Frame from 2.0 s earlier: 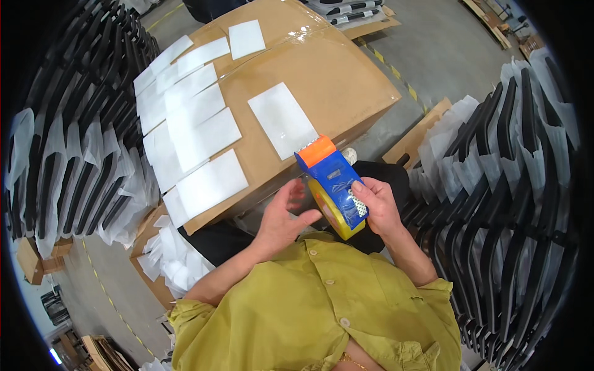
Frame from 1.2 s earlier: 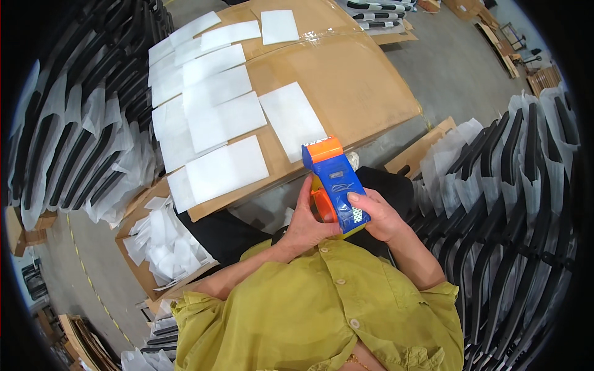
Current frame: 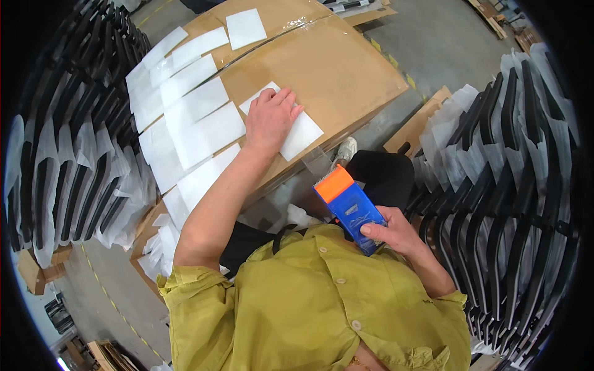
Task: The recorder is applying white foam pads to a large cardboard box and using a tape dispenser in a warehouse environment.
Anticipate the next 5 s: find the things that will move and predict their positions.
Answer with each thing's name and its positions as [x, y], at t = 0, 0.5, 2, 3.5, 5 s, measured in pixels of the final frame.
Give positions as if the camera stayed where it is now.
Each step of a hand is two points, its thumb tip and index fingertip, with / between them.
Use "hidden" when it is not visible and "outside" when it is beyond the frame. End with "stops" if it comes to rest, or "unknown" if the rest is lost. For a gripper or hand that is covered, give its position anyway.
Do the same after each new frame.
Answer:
blue and orange tape dispenser: [353, 210] [358, 215] [359, 193] [367, 180] [392, 173]
white foam pad: [282, 122] [284, 126] [211, 70] [213, 63] [213, 63]
white foam pad: [245, 29] [245, 29] [245, 29] hidden [310, 134]
left hand: [299, 110]/[293, 97] [298, 163]/[312, 181] [203, 88]/[194, 78] [333, 74]/[332, 70] [289, 120]/[280, 119]
right hand: [363, 228]/[356, 226] [374, 231]/[362, 227] [367, 193]/[358, 199] [380, 191]/[367, 191] [415, 189]/[402, 177]

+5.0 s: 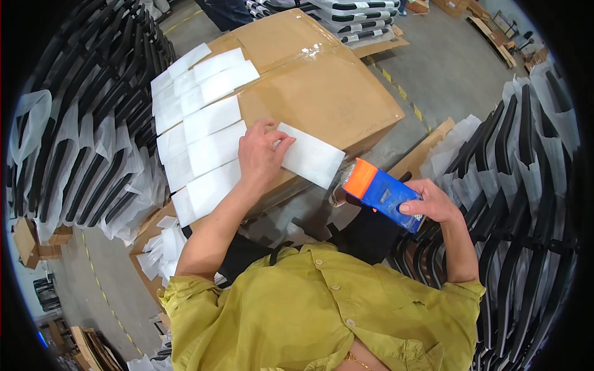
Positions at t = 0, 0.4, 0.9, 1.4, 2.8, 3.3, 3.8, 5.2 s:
blue and orange tape dispenser: [382, 195] [379, 198] [364, 229] [359, 237] [356, 222] [352, 223] [331, 218] [337, 225]
white foam pad: [309, 155] [308, 161] [311, 167] [295, 136] [232, 114] [230, 116] [219, 99] [219, 99]
left hand: [291, 141]/[284, 140] [300, 170]/[291, 152] [318, 175]/[323, 175] [305, 151]/[308, 146] [252, 123]/[226, 111] [248, 127]/[228, 119] [165, 260]/[161, 257] [218, 245]/[207, 244]
right hand: [402, 210]/[392, 200] [396, 209]/[389, 203] [378, 244]/[373, 237] [372, 260]/[365, 250] [365, 225]/[358, 227] [361, 227]/[355, 230] [336, 219]/[334, 222] [336, 224]/[341, 230]

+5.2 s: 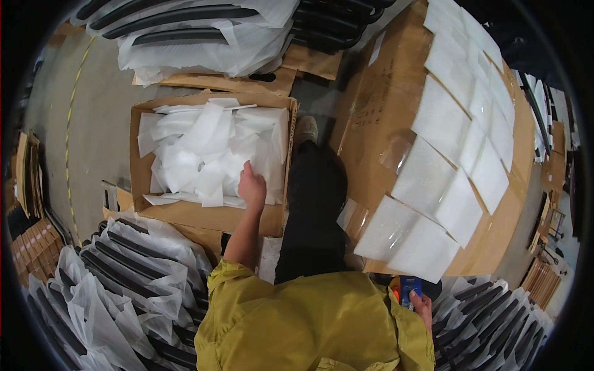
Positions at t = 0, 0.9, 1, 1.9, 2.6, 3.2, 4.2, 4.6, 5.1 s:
blue and orange tape dispenser: [408, 290] [406, 290] [406, 291] [398, 279] [407, 287] [406, 277] [429, 319] [430, 319] [434, 322]
white foam pad: hidden hidden hidden [186, 172] [524, 148] [515, 152] [492, 260] [493, 273] [492, 273]
bunch of white foam pads: hidden hidden [264, 164] [214, 203] [483, 176] [473, 157] [506, 201] stops
left hand: [260, 175]/[248, 162] [285, 151]/[274, 167] [287, 149]/[277, 163] [202, 194]/[193, 179] [514, 169]/[505, 152] [507, 162]/[509, 143] [468, 260]/[475, 259] [469, 280]/[475, 270] [459, 304]/[457, 301]
right hand: [412, 292]/[406, 294] [409, 288]/[408, 286] [410, 288]/[409, 285] [398, 289]/[391, 286] [404, 297]/[395, 292] [403, 289]/[393, 284] [418, 338]/[420, 322] [418, 338]/[421, 325] [421, 342]/[424, 329]

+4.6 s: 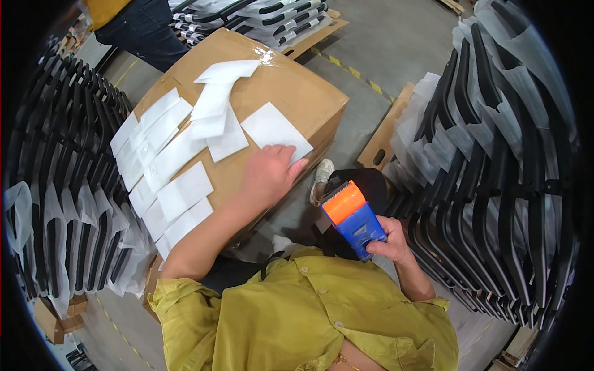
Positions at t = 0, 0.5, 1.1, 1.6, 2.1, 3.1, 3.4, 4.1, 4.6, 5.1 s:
blue and orange tape dispenser: [354, 219] [344, 221] [342, 195] [338, 206] [343, 233] [331, 219] [329, 213] [334, 208] [341, 213] [345, 216]
white foam pad: [277, 134] [274, 136] [284, 138] [278, 146] [277, 130] [135, 122] [141, 97] [149, 105] stops
white foam pad: [227, 70] [227, 70] [227, 70] [227, 70] [227, 70] [227, 70] [227, 70] [227, 70] [232, 71] [272, 82]
left hand: [298, 162]/[292, 150] [311, 187]/[309, 189] [273, 121]/[267, 117] [279, 180]/[285, 188] [292, 151]/[296, 152] [122, 160]/[113, 138] [134, 112]/[129, 103] [147, 108]/[144, 105] [251, 86]/[246, 82] [255, 105]/[275, 89]
right hand: [367, 247]/[361, 232] [358, 251]/[353, 236] [355, 210]/[350, 207] [350, 218]/[344, 216] [358, 250]/[351, 245] [340, 215]/[335, 221] [337, 211]/[335, 218] [339, 207]/[339, 215] [349, 218]/[344, 222] [355, 224]/[349, 224]

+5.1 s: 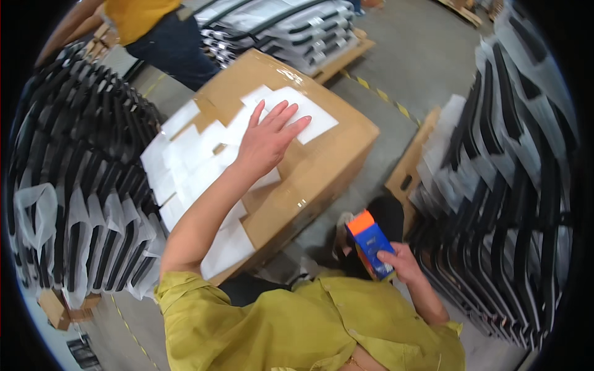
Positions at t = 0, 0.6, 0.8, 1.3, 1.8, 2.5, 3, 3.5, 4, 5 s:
blue and orange tape dispenser: [370, 244] [373, 261] [370, 263] [371, 254] [357, 225] [371, 250] [384, 260] [389, 256] [366, 250] [368, 249]
white foam pad: [304, 115] [312, 173] [312, 173] [312, 173] [317, 169] [322, 182] [403, 270] [376, 277] [221, 215] [221, 214]
left hand: [287, 135]/[306, 120] [356, 230]/[355, 233] [350, 232]/[349, 235] [333, 197]/[329, 201] [301, 144]/[291, 135] [335, 193]/[337, 191] [375, 252]/[380, 245] [332, 263]/[338, 246] [224, 229]/[213, 212] [278, 124]/[275, 106]
right hand: [379, 252]/[373, 252] [383, 289]/[379, 270] [381, 292]/[377, 270] [382, 281]/[380, 267] [367, 234]/[361, 235] [379, 268]/[374, 263] [413, 248]/[398, 239] [402, 228]/[390, 227] [378, 244]/[369, 249] [377, 252]/[373, 255]

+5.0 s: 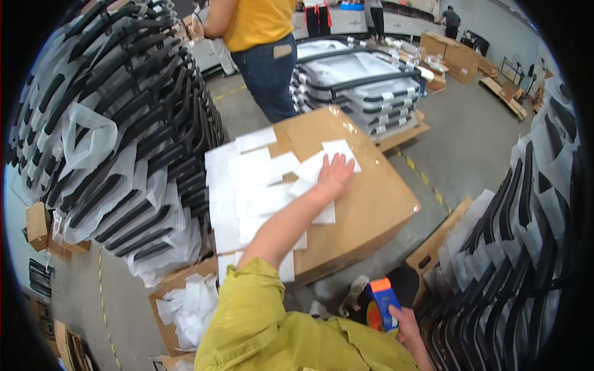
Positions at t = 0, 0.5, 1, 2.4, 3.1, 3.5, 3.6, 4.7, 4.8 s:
blue and orange tape dispenser: [383, 304] [390, 299] [397, 299] [388, 304] [386, 287] [383, 300] [388, 299] stops
white foam pad: [341, 156] [377, 207] [369, 223] [369, 222] [366, 226] [368, 229] [370, 225] [287, 111] [283, 114]
left hand: [345, 177]/[348, 161] [376, 225]/[380, 213] [377, 240]/[376, 229] [367, 214]/[363, 214] [356, 214]/[349, 207] [375, 249]/[375, 254] [378, 245]/[377, 247] [277, 126]/[269, 118] [275, 126]/[267, 118]
right hand: [391, 308]/[385, 311] [398, 306]/[392, 306] [402, 320]/[397, 307] [394, 322]/[391, 316] [392, 295]/[385, 295] [390, 312]/[385, 308] [392, 314]/[387, 309] [396, 296]/[386, 300] [398, 297]/[388, 299]

